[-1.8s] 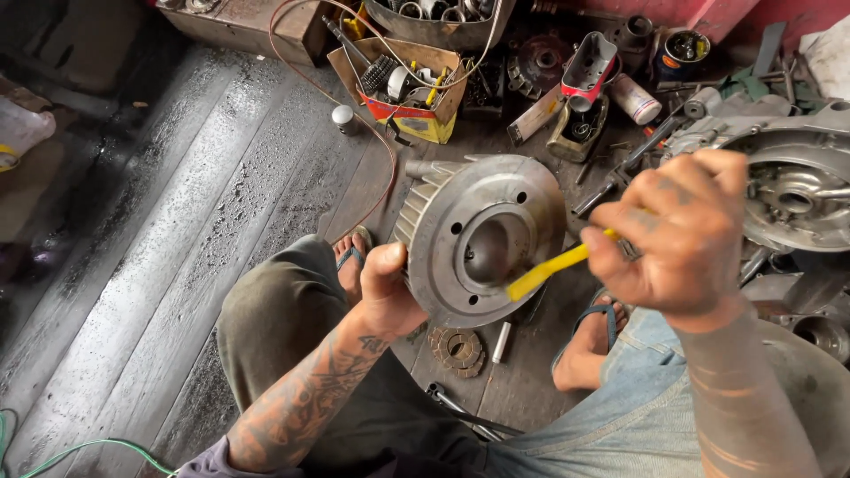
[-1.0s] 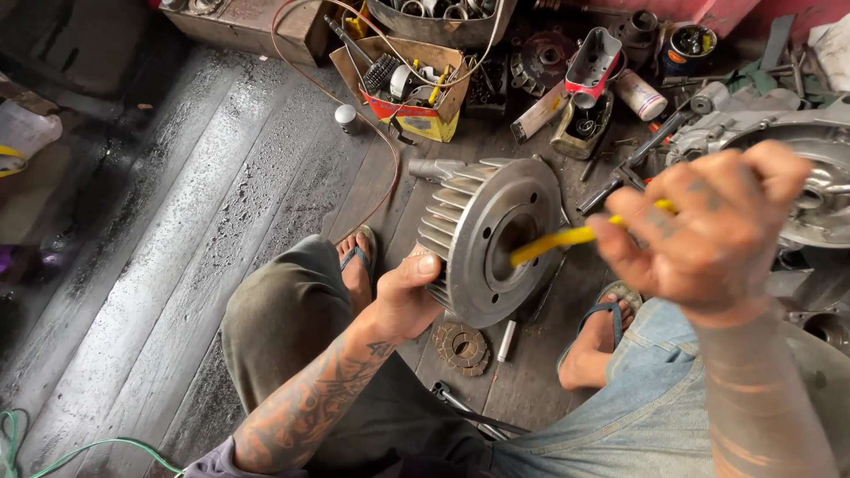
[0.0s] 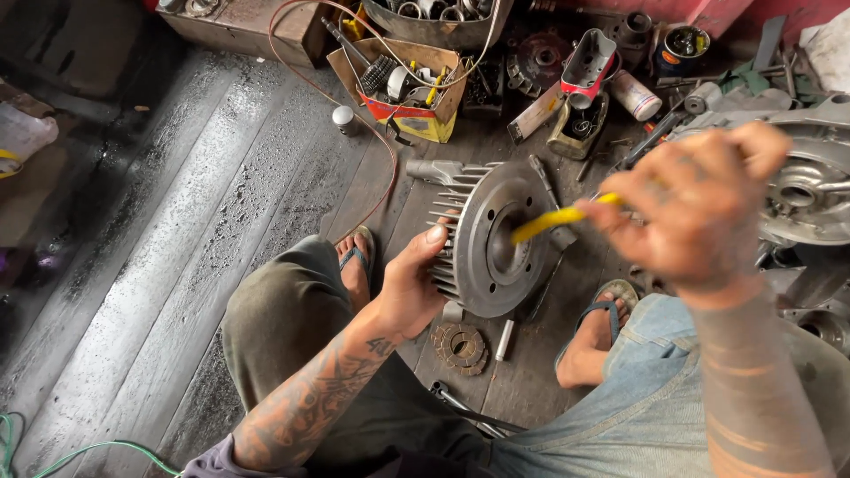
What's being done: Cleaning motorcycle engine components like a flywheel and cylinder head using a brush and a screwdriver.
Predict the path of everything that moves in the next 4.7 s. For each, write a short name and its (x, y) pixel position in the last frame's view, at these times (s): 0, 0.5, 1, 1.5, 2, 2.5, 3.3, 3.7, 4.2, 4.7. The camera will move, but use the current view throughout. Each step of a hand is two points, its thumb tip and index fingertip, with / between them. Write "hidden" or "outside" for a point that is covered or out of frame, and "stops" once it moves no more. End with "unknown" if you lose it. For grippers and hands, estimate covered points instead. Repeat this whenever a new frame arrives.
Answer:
finned metal cylinder head: (497, 240) (490, 240) (499, 246) (498, 251) (503, 262) (506, 260) (504, 262) (492, 250) (476, 234) (438, 226)
yellow wire brush: (591, 210) (577, 214) (571, 222) (611, 195) (576, 235) (594, 203) (634, 191) (615, 209) (571, 218) (519, 248)
left hand: (436, 234)/(479, 221) (427, 224)/(477, 231) (433, 225)/(487, 238) (433, 223)/(497, 243) (442, 224)/(513, 248) (441, 218)/(505, 236) (442, 220)/(506, 238) (434, 224)/(499, 243) (437, 242)/(457, 198) (434, 284)/(414, 182)
right hand: (571, 194)/(615, 193) (563, 193)/(600, 199) (565, 198)/(597, 202) (601, 181)/(630, 185) (573, 210)/(596, 212) (581, 186)/(611, 189) (591, 208)/(638, 183) (578, 219)/(619, 205) (546, 225)/(579, 218) (541, 236)/(558, 258)

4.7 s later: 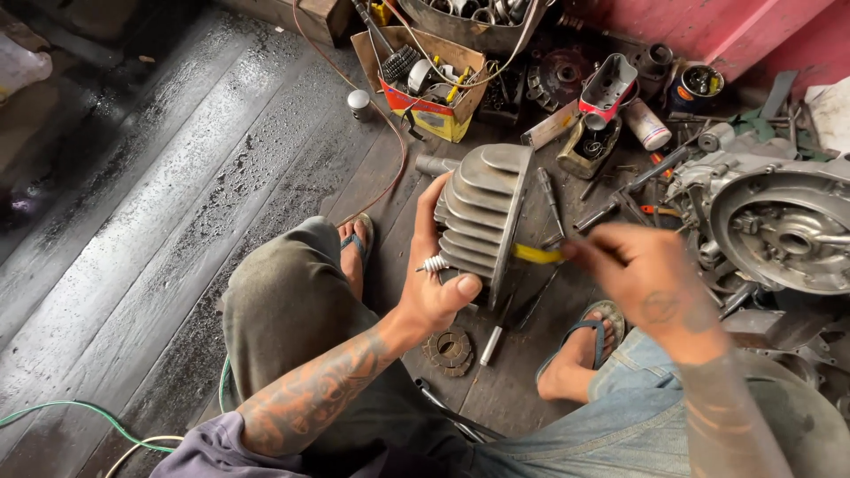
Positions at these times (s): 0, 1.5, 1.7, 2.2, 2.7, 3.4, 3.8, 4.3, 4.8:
finned metal cylinder head: (483, 223) (472, 221) (478, 224) (484, 229) (481, 221) (493, 233) (507, 244) (511, 248) (504, 245)
yellow wire brush: (547, 256) (540, 268) (556, 234) (561, 237) (561, 290) (550, 285) (615, 250) (580, 252) (630, 223)
left hand: (477, 281)/(460, 175) (456, 264)/(445, 174) (464, 265)/(454, 179) (469, 273)/(460, 181) (467, 269)/(458, 172) (470, 278)/(468, 182) (475, 281)/(480, 191) (468, 253)/(494, 202) (453, 231)/(497, 215)
right hand: (573, 247)/(585, 272) (563, 276)/(566, 309) (581, 246)/(581, 255) (583, 250)/(585, 252) (562, 271)/(547, 305) (568, 300)/(566, 329) (618, 268)/(612, 258) (592, 251)/(600, 239) (621, 223)/(632, 222)

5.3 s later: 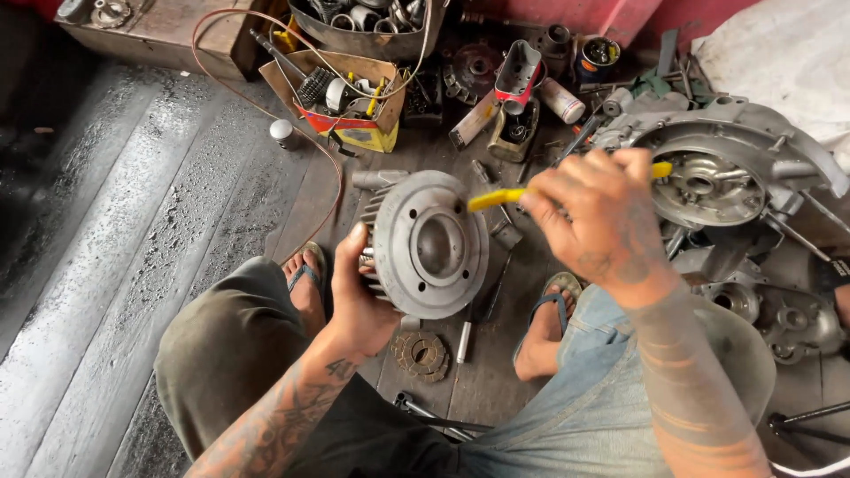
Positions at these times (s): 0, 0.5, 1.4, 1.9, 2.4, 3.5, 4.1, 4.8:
finned metal cylinder head: (425, 244) (428, 254) (433, 252) (434, 250) (442, 257) (437, 259) (440, 262) (443, 272)
yellow wire brush: (521, 195) (495, 213) (488, 268) (508, 229) (497, 241) (472, 246) (480, 236) (495, 232)
left hand: (354, 234)/(409, 233) (355, 216)/(423, 247) (358, 225)/(429, 236) (359, 223)/(429, 235) (370, 225)/(437, 243) (367, 216)/(437, 254) (373, 214)/(442, 257) (383, 218)/(444, 264)
right hand: (517, 202)/(526, 199) (502, 221)/(507, 241) (507, 259)/(510, 268) (523, 237)/(519, 239) (513, 252)/(516, 255) (485, 245)/(487, 256) (483, 236)/(496, 235) (476, 243)/(499, 236)

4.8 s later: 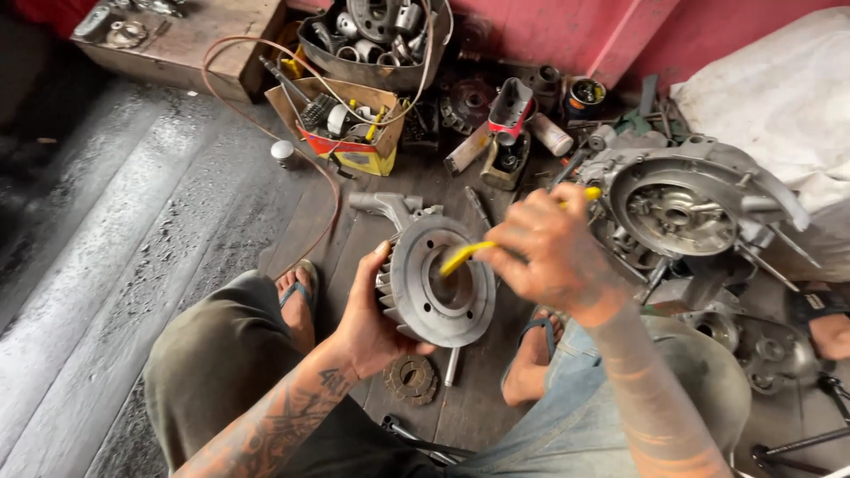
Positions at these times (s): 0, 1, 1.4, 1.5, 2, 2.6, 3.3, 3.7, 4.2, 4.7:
finned metal cylinder head: (438, 281) (444, 282) (447, 283) (447, 282) (442, 280) (445, 284) (444, 285) (451, 288) (457, 293) (452, 287)
yellow wire brush: (489, 244) (509, 238) (504, 250) (505, 247) (505, 244) (520, 250) (539, 254) (525, 256) (501, 257) (499, 257)
left hand: (382, 227)/(439, 275) (385, 231)/(443, 276) (382, 246)/(443, 271) (382, 246)/(441, 268) (382, 248)/(442, 272) (387, 251)/(442, 285) (385, 249)/(447, 284) (395, 251)/(450, 286) (402, 249)/(453, 288) (404, 250)/(452, 281)
right hand: (471, 254)/(493, 249) (485, 249)/(504, 236) (483, 256)/(501, 245) (485, 253)/(505, 240) (487, 254)/(504, 245) (501, 264)/(524, 262) (510, 264)/(521, 268) (507, 272)/(522, 271) (497, 261)/(508, 256) (494, 262)/(504, 257)

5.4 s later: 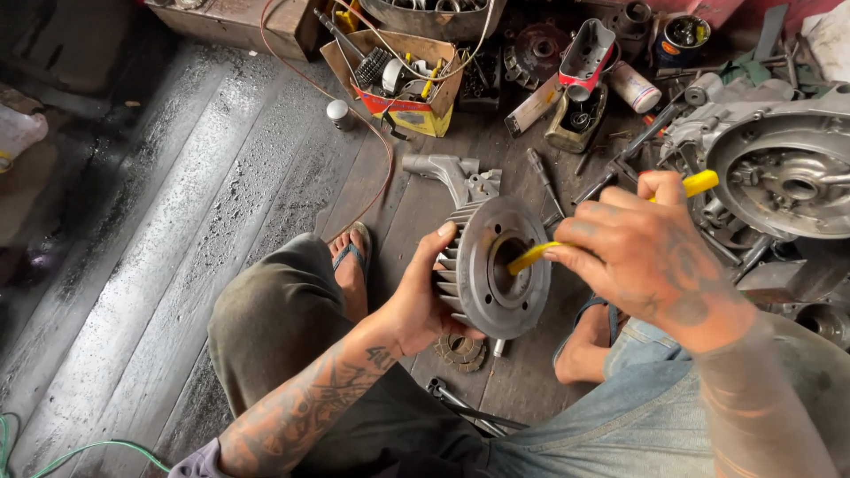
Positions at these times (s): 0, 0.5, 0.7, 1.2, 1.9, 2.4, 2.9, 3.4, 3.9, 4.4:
yellow wire brush: (551, 247) (544, 242) (572, 231) (605, 259) (541, 259) (546, 235) (537, 252) (582, 221) (551, 260) (572, 249)
left hand: (442, 231)/(496, 264) (438, 224)/(494, 254) (436, 225)/(495, 256) (434, 227)/(495, 266) (441, 235)/(494, 275) (435, 247)/(492, 257) (444, 255)/(487, 240) (440, 257)/(486, 229) (450, 305)/(474, 211) (460, 311)/(476, 217)
right hand: (549, 249)/(561, 246) (541, 247)/(557, 247) (555, 249)/(568, 249) (570, 268)/(577, 271) (549, 251)/(552, 246) (548, 242)/(556, 244) (541, 254)/(547, 257) (560, 236)/(569, 242) (559, 256)/(577, 250) (568, 256)/(583, 256)

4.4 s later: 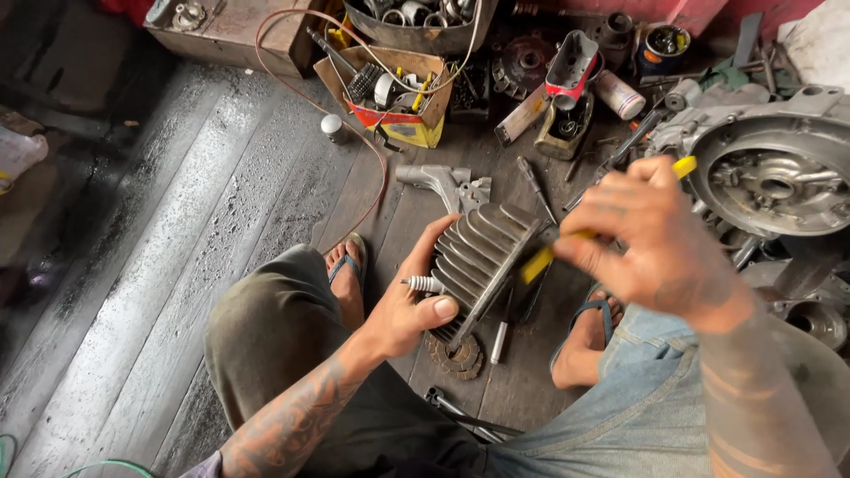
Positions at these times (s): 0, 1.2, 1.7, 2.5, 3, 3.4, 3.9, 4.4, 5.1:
finned metal cylinder head: (483, 272) (482, 290) (462, 262) (483, 290) (498, 272) (521, 261) (479, 260) (542, 276) (634, 332)
yellow wire brush: (558, 248) (525, 215) (500, 232) (468, 264) (540, 229) (557, 326) (534, 338) (679, 334) (595, 426)
left hand: (450, 310)/(465, 220) (444, 368)/(448, 228) (460, 319)/(433, 213) (491, 363)/(456, 233) (508, 341)/(480, 226) (532, 334)/(481, 212) (392, 235)/(456, 232) (450, 256)/(513, 244) (535, 293)/(599, 295)
right hand: (554, 255)/(568, 254) (592, 225)/(606, 224) (586, 237)/(593, 232) (600, 226)/(596, 229) (535, 240)/(519, 230) (566, 240)/(534, 224) (547, 277)/(524, 202) (669, 287)/(664, 291) (715, 319)/(720, 324)

